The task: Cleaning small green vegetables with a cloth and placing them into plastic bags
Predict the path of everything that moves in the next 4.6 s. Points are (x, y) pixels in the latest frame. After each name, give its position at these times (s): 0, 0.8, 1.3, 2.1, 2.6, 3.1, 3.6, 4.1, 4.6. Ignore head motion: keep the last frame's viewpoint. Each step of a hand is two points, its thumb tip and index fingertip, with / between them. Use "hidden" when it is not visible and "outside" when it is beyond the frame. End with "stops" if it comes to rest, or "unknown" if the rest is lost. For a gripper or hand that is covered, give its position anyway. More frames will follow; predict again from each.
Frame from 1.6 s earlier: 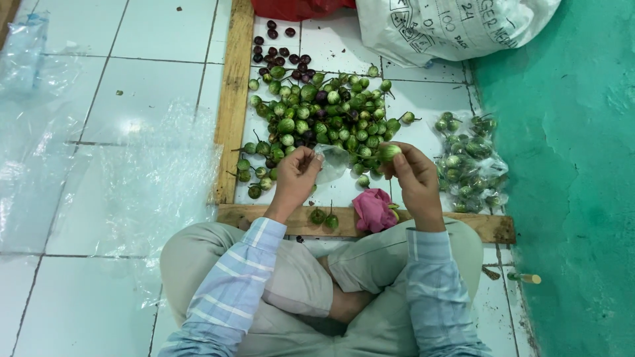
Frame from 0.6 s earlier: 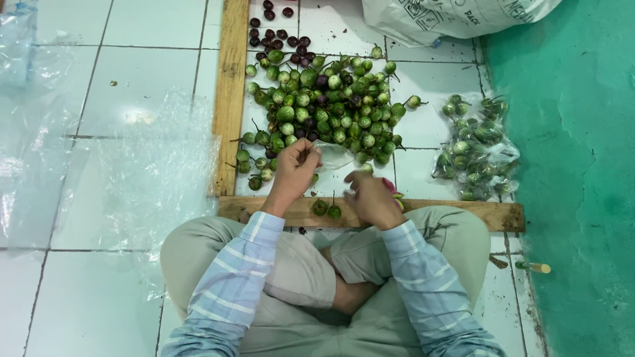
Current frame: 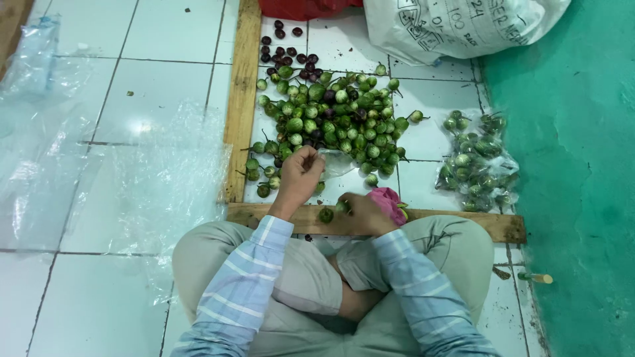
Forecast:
green and white round eggplant: (344, 207) (340, 165) (336, 180) (332, 198) stops
dark green round eggplant: (325, 214) (325, 214) (325, 214) (323, 213) (349, 196) (366, 178) (336, 182) hidden hidden
left hand: (319, 157)/(320, 168) (325, 161)/(325, 173) (323, 159)/(323, 171) (307, 154)/(310, 163) (308, 156)/(311, 167) (330, 167)/(328, 178) (331, 166)/(330, 178) (318, 158)/(319, 171) (322, 157)/(325, 165)
right hand: (337, 217)/(339, 202) (336, 172)/(337, 154) (345, 166)/(350, 150) (324, 223)/(323, 205) (351, 202)/(343, 185) (362, 180)/(360, 168) (343, 174)/(350, 167) (335, 183)/(337, 182) (333, 181)/(341, 186)

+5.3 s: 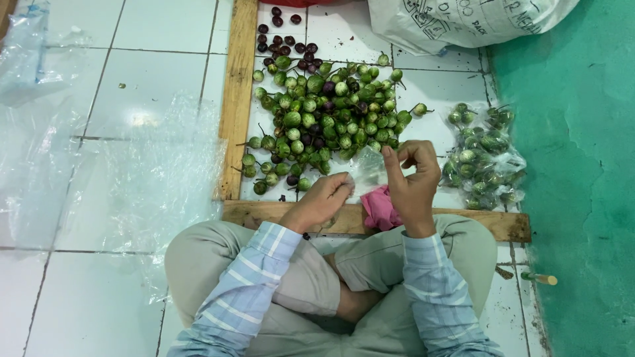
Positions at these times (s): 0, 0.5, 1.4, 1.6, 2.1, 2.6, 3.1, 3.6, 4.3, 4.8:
small clear plastic bag: (363, 173) (342, 197) (341, 216) (344, 189) (342, 184) (345, 181) (345, 188) (344, 191) (380, 173) (456, 132)
left hand: (348, 185)/(351, 195) (337, 203)/(334, 207) (344, 193)/(347, 194) (342, 182)/(349, 181) (335, 177)/(337, 172) (344, 175)/(347, 168) (345, 180)/(342, 179) (347, 175)/(347, 187) (365, 186)/(366, 172) (441, 134)/(426, 125)
right hand: (389, 145)/(401, 165) (361, 194)/(349, 189) (342, 193)/(333, 184) (343, 181)/(348, 168) (338, 186)/(345, 161) (354, 178)/(356, 157) (349, 181)/(347, 183) (351, 183)/(351, 185) (383, 166)/(382, 161) (466, 124)/(468, 123)

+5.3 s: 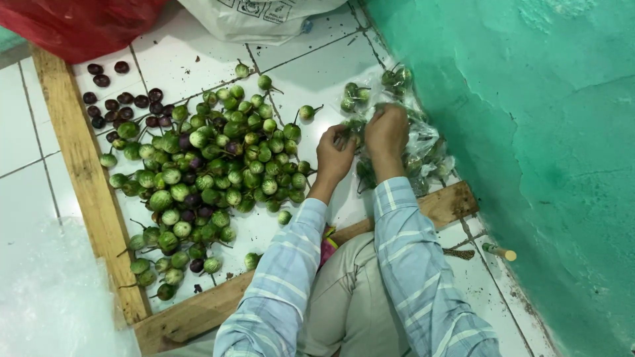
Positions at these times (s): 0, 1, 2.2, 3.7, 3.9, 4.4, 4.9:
small clear plastic bag: (356, 132) (342, 135) stops
green and white round eggplant: (253, 261) hidden hidden (224, 277) (211, 292) (219, 286) (211, 298)
pink cloth: (326, 249) (270, 249) (279, 249) (252, 252) (232, 268) (246, 261) (248, 256)
left hand: (354, 138)/(345, 127) (281, 261)/(272, 250) (221, 297)/(221, 295) (228, 274)/(228, 266) (220, 280)/(222, 273) (219, 275)/(223, 273) (220, 281)/(221, 276)
right hand: (378, 111)/(375, 110) (256, 270)/(274, 263) (272, 236)/(253, 238) (246, 262)/(239, 262) (203, 283)/(208, 269) (240, 257)/(242, 279) (236, 257)/(243, 268)

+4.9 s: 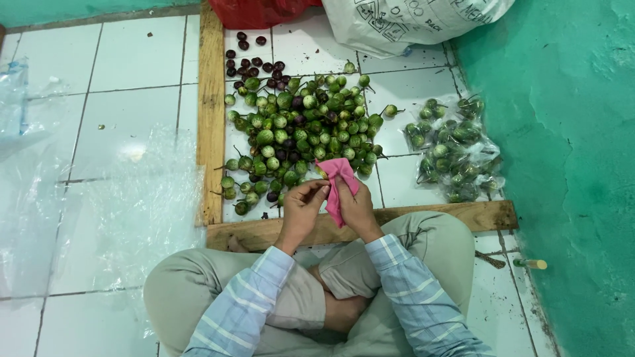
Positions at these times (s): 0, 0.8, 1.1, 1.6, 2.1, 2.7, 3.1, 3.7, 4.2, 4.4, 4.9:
left hand: (327, 186)/(329, 183) (324, 183)/(325, 178) (326, 183)/(328, 178) (321, 182)/(319, 173) (323, 183)/(322, 172) (325, 185)/(326, 177) (326, 186)/(327, 180) (319, 182)/(322, 184) (316, 183)/(320, 185) (316, 183)/(321, 183) (328, 191)/(322, 174)
right hand: (336, 179)/(335, 192) (337, 176)/(331, 186) (349, 178)/(341, 193) (333, 183)/(332, 189) (342, 182)/(338, 192) (329, 185)/(328, 183) (340, 181)/(336, 192) (322, 192)/(326, 188) (334, 192)/(331, 191) (326, 195)/(326, 188) (340, 186)/(329, 183)

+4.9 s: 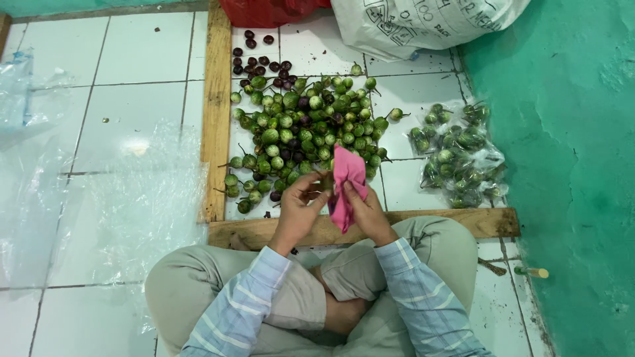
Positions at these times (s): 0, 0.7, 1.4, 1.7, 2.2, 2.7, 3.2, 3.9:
green and white round eggplant: (327, 184) (338, 190) (337, 185) (334, 187) (331, 192) (334, 198) (330, 198) (326, 197)
pink cloth: (347, 183) (349, 190) (358, 185) (334, 188) (346, 187) (358, 181) (334, 191) (343, 192)
left hand: (332, 192)/(326, 175) (339, 200)/(337, 182) (333, 192)/(332, 178) (325, 186)/(325, 180) (342, 199)/(333, 182) (339, 207)/(330, 191) (326, 191)/(327, 180) (340, 200)/(334, 184)
right hand: (344, 188)/(333, 184) (341, 180)/(337, 196) (351, 177)/(348, 194) (327, 195)/(332, 189) (333, 186)/(335, 187) (351, 178)/(347, 184) (328, 191)/(333, 185) (343, 185)/(339, 194)

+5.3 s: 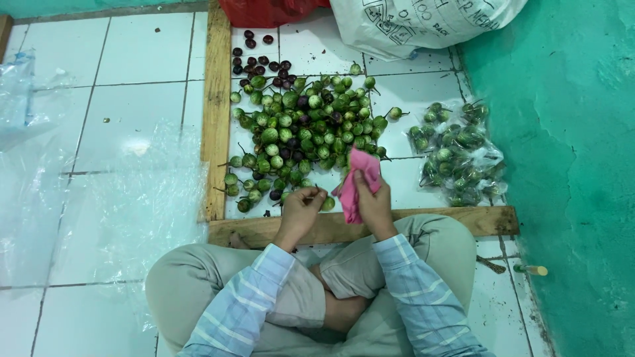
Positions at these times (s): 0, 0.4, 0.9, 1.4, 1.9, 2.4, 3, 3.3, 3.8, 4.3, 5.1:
green and white round eggplant: (326, 203) (324, 211) (320, 221) stops
pink cloth: (359, 181) (365, 178) (370, 177) (370, 178) (379, 178) (456, 228) (422, 203) (442, 161) (400, 161) (386, 165) (332, 194)
small green round eggplant: hidden hidden hidden hidden hidden (357, 188) (357, 188) (357, 188) (355, 178) (356, 191) (320, 196)
left hand: (324, 192)/(324, 195) (325, 216)/(324, 215) (324, 225)/(323, 218) (327, 229)/(317, 213) (312, 254)/(300, 259) (335, 276)/(314, 280) (342, 291)/(330, 294) (359, 221)/(349, 220) (367, 185)/(351, 187) (367, 195)/(360, 181) (325, 203)/(326, 191)
right hand: (354, 172)/(351, 183) (362, 167)/(361, 177) (376, 169)/(369, 172) (378, 169)/(370, 172) (390, 168)/(381, 169) (472, 213)/(460, 203) (457, 183)/(437, 178) (487, 133)/(455, 128) (423, 135)/(406, 142) (376, 162)/(371, 162) (321, 197)/(320, 193)

